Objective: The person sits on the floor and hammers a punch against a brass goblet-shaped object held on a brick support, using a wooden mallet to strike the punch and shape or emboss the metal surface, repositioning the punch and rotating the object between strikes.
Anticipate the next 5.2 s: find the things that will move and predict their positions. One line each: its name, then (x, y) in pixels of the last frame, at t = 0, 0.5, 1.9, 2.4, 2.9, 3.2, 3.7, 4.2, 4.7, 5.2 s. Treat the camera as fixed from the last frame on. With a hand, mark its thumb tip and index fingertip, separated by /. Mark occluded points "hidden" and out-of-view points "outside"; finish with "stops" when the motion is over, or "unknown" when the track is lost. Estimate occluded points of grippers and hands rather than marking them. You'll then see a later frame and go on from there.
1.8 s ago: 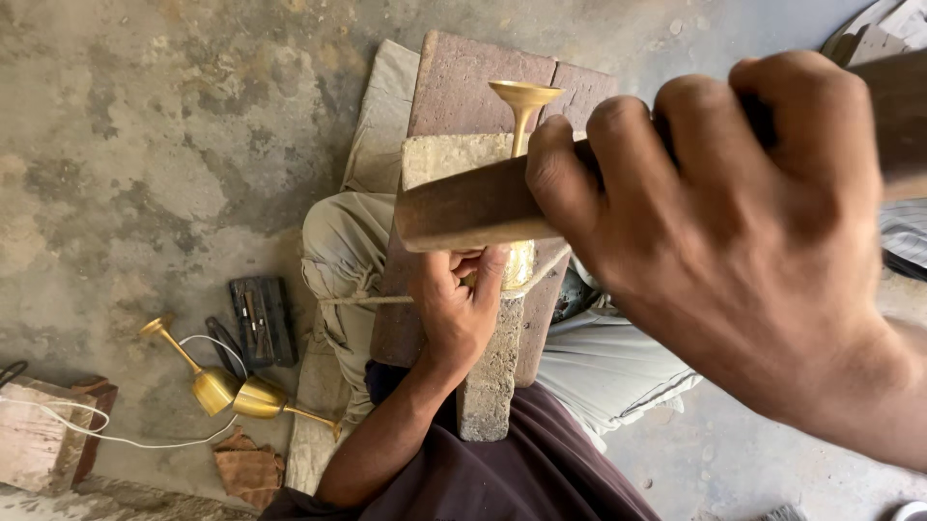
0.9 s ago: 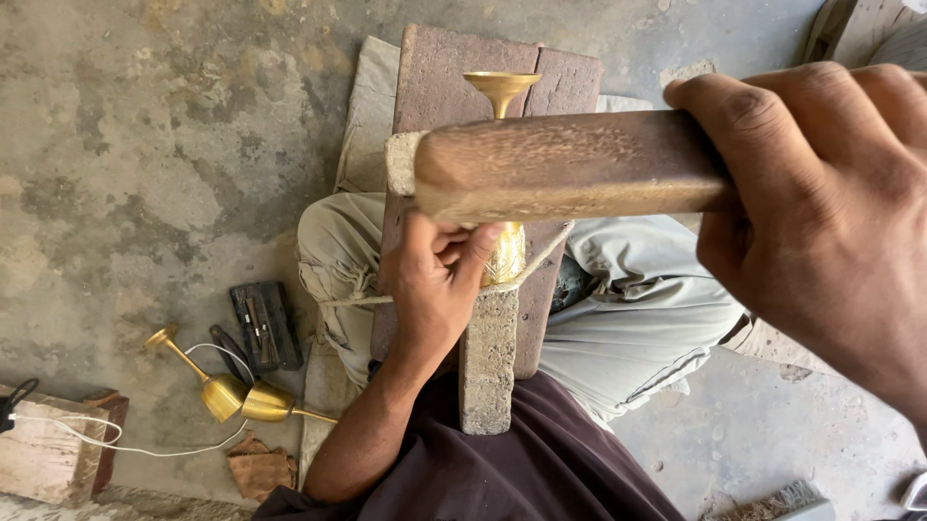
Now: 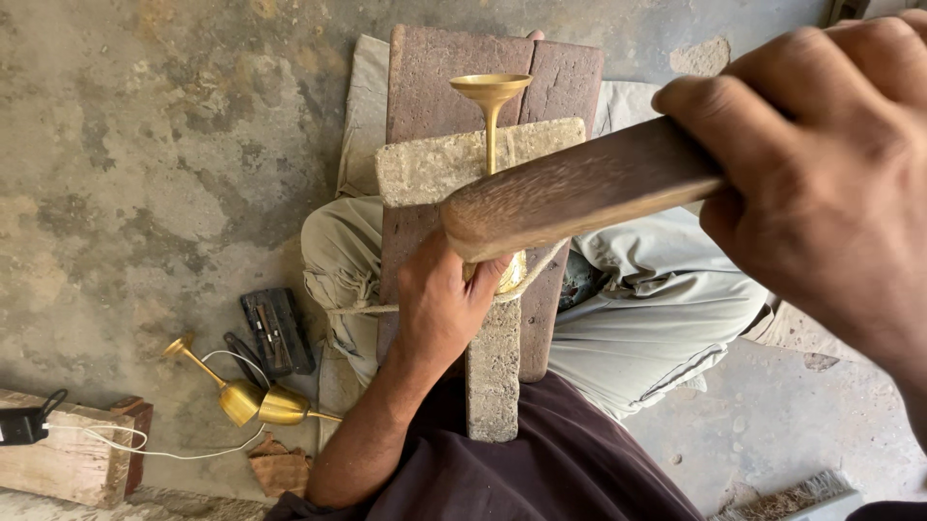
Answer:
wooden mallet stick: (681, 159) (718, 196) (731, 232) (731, 170) (606, 178) (588, 198) (610, 193) (676, 195) (668, 231) (688, 328)
metal punch: hidden (566, 214) (552, 239) (450, 225) (456, 239) (436, 255) (476, 259) (509, 246) (505, 258) (482, 211)
engraved brass goblet: (492, 162) (496, 178) (476, 189) (467, 253) (476, 268) (472, 263) (486, 262) (474, 223) (470, 233) (464, 273)
left hand: (517, 248)/(494, 229) (545, 234)/(566, 203) (531, 259)/(545, 236) (480, 261)/(459, 238) (485, 269)/(462, 254) (473, 275)/(455, 268) (503, 276)/(482, 263) (518, 275)/(506, 238) (518, 289)/(503, 247) (489, 249)/(487, 213)
right hand: (699, 141)/(681, 93) (737, 218)/(736, 179) (671, 286)/(710, 258) (737, 217)/(752, 144) (650, 188)/(612, 128) (656, 207)/(617, 142) (677, 203)/(655, 134) (713, 200)/(693, 165) (718, 246)/(698, 206) (647, 356)/(686, 333)

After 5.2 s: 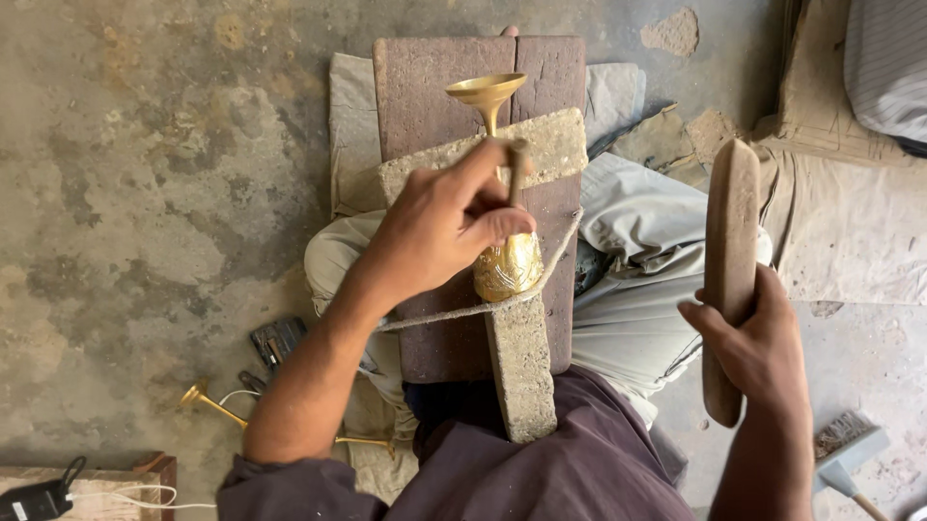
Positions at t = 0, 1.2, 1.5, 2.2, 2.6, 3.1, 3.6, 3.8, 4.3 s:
wooden mallet stick: (730, 275) (675, 202) (661, 217) (697, 190) (683, 274) (752, 364) (735, 238) (801, 189) (764, 176)
metal punch: (517, 177) (496, 223) (504, 240) (528, 222) (564, 256) (564, 302) (512, 226) (532, 231) (540, 235)
engraved brass goblet: (505, 246) (506, 252) (508, 263) (504, 280) (490, 202) (490, 218) (492, 286) (499, 292) (498, 293)
left hand: (531, 216)/(521, 179) (519, 258)/(494, 234) (522, 272)/(506, 242) (537, 263)/(522, 219) (546, 275)/(563, 252) (528, 283)/(570, 295) (529, 268)/(510, 225) (535, 272)/(526, 223) (541, 272)/(534, 224)
right hand: (691, 311)/(727, 281) (731, 213)/(720, 152) (708, 244)/(691, 183) (720, 227)/(730, 176) (693, 295)/(716, 256) (664, 333)/(696, 326) (708, 283)/(750, 256) (757, 251)/(793, 221) (727, 244)/(743, 191)

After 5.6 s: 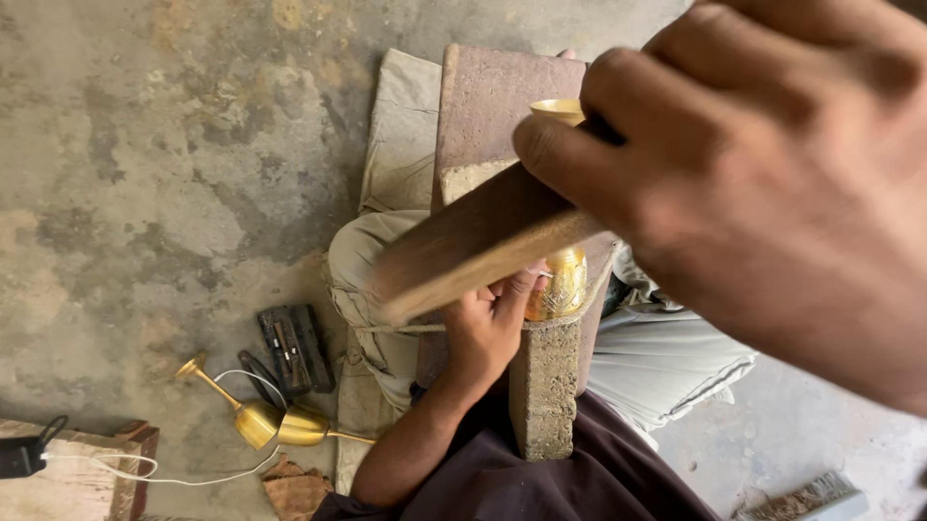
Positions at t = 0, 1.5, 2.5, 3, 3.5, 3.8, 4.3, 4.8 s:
wooden mallet stick: (572, 195) (699, 170) (862, 356) (737, 370) (789, 283) (820, 276) (815, 303) outside
metal punch: hidden (540, 239) (650, 297) (633, 319) (582, 261) (579, 259) (594, 232) (621, 242)
engraved brass goblet: (558, 268) (568, 244) (577, 213) (578, 222) (576, 215) (575, 220) (591, 278) (591, 294)
left hand: (536, 270)/(532, 255) (566, 267)/(546, 250) (619, 283)/(667, 287) (595, 286)/(649, 309) (585, 284)/(586, 256) (577, 294)/(577, 255) (606, 265)/(616, 209) (632, 281)/(631, 238)
right hand: (590, 167)/(576, 121) (743, 160)/(716, 116) (780, 344)/(826, 328) (731, 353)/(773, 339) (832, 305)/(863, 258) (832, 308)/(879, 240) (759, 322)/(792, 307) (879, 256)/(919, 217)

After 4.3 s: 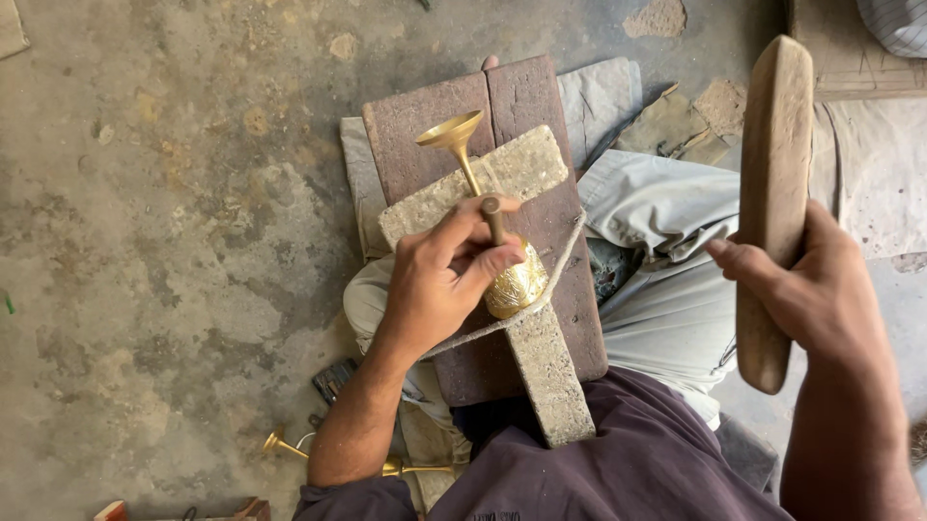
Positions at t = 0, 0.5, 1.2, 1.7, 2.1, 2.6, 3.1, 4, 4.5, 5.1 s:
wooden mallet stick: (772, 214) (882, 102) (596, 166) (607, 133) (601, 169) (637, 131) (628, 169) (539, 141) (535, 167) (534, 140)
metal punch: (497, 227) (530, 226) (526, 236) (522, 237) (519, 237) (489, 247) (492, 255) (501, 242) stops
engraved brass goblet: (508, 266) (518, 279) (523, 287) (518, 289) (519, 289) (513, 281) (513, 285) (509, 292) stops
left hand: (517, 252)/(509, 202) (549, 257)/(540, 220) (548, 266)/(541, 229) (541, 267)/(537, 229) (539, 264)/(535, 227) (517, 267)/(501, 245) (518, 270)/(504, 244) (526, 268)/(515, 235) stops
right hand: (720, 250)/(758, 224) (763, 160)/(784, 111) (651, 177)/(620, 139) (636, 192)/(621, 142) (656, 202)/(648, 157) (691, 194)/(663, 75) (708, 153)/(654, 84) (615, 172)/(578, 120) (590, 172)/(539, 130) (588, 181)/(546, 132)

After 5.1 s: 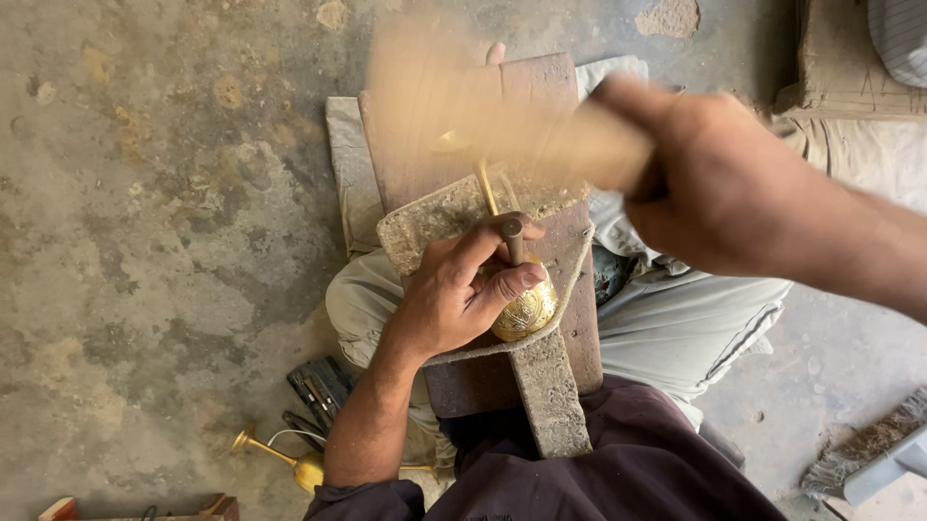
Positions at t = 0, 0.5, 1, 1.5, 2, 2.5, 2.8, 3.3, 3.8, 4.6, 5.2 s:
wooden mallet stick: (565, 133) (572, 193) (624, 153) (611, 113) (690, 142) (752, 98) (693, 168) (690, 135) (687, 171) (731, 168) (797, 143)
metal punch: (516, 245) (521, 256) (514, 246) (519, 227) (491, 249) (529, 239) (521, 259) (521, 247) (516, 261) stops
engraved brass goblet: (521, 298) (524, 300) (522, 294) (522, 292) (508, 275) (515, 299) (516, 301) (511, 274) (513, 282) (513, 292) (511, 294)
left hand: (541, 277)/(535, 233) (538, 278)/(531, 230) (539, 266)/(530, 242) (543, 260)/(527, 233) (521, 285)/(507, 246) (540, 282)/(527, 237) (539, 288)/(514, 259) (538, 286)/(506, 258) (536, 293)/(512, 262) (529, 291)/(523, 248) (523, 292)/(521, 251)
right hand: (621, 183)/(581, 125) (639, 191)/(599, 141) (664, 146)/(640, 115) (671, 159)/(644, 114) (731, 217)/(728, 122) (748, 199)/(738, 156) (772, 164)/(728, 114) (768, 154)/(739, 77) (750, 173)/(716, 73) (790, 206)/(756, 122) (758, 221)/(748, 143)

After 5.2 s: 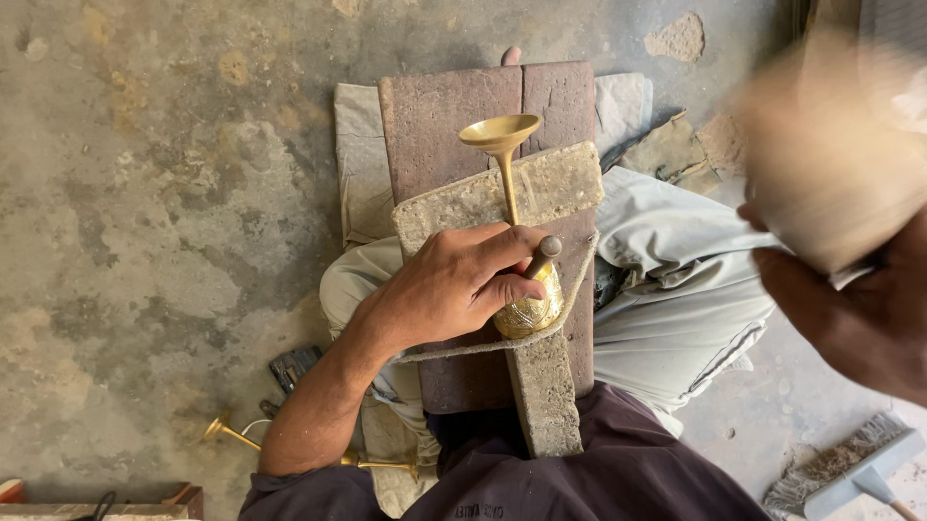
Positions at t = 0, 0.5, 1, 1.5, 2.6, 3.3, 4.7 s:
wooden mallet stick: (833, 166) (761, 172) (741, 234) (725, 194) (792, 372) (731, 357) (645, 333)
metal punch: (540, 260) (543, 255) (526, 254) (516, 270) (578, 310) (563, 308) (447, 297)
engraved brass goblet: (526, 295) (524, 299) (525, 289) (525, 284) (518, 247) (514, 246) (516, 266)
left hand: (538, 294)/(540, 252) (549, 291)/(547, 249) (537, 292)/(535, 247) (531, 303)/(523, 263) (546, 315)/(584, 299) (530, 305)/(573, 298) (480, 307)/(464, 288)
right hand: (785, 240)/(785, 162) (811, 223)/(788, 159) (809, 249)/(782, 175) (788, 235)/(756, 156) (731, 367)/(767, 350) (725, 358)/(749, 342) (665, 348)/(675, 302)

